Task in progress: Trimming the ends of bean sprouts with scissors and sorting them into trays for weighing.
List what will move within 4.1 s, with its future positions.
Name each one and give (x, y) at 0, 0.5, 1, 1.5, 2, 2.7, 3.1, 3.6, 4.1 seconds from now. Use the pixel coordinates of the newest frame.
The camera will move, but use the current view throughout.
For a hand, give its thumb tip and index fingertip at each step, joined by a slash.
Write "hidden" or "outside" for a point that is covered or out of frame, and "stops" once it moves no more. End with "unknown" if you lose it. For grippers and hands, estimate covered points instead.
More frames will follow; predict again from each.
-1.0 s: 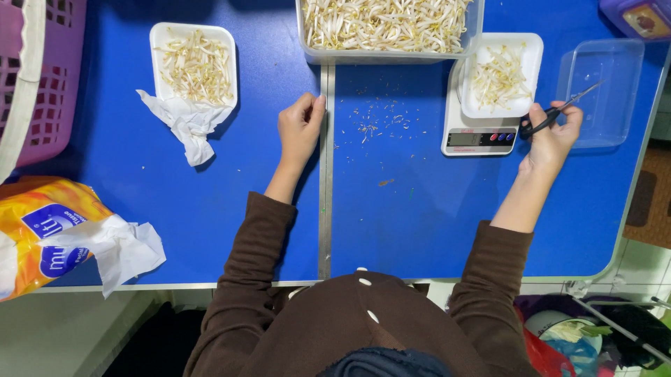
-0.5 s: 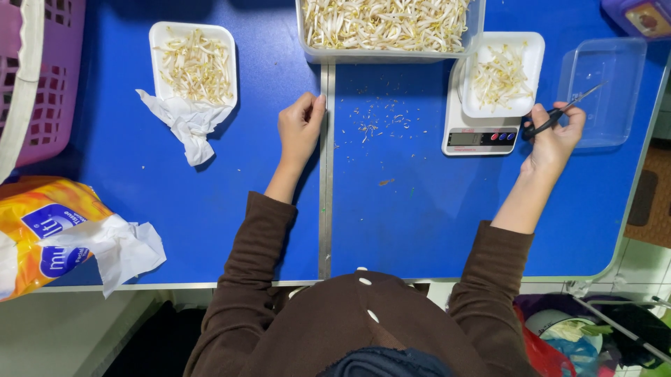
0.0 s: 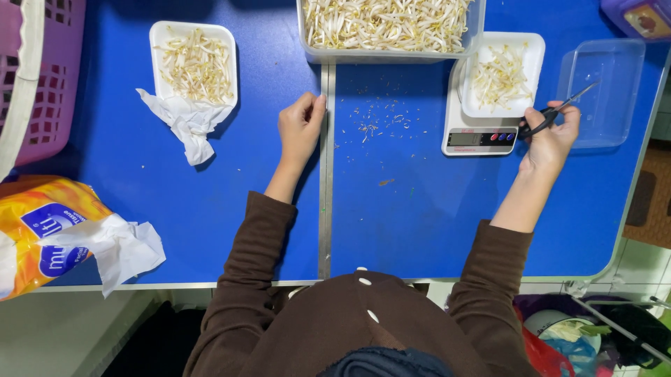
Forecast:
right hand: (530, 110)/(551, 108) (536, 110)/(559, 106) (537, 111)/(560, 107) (533, 111)/(555, 108) (535, 108)/(552, 112) (534, 110)/(557, 111) (537, 112)/(559, 113) (530, 116)/(551, 119) (538, 116)/(559, 122)

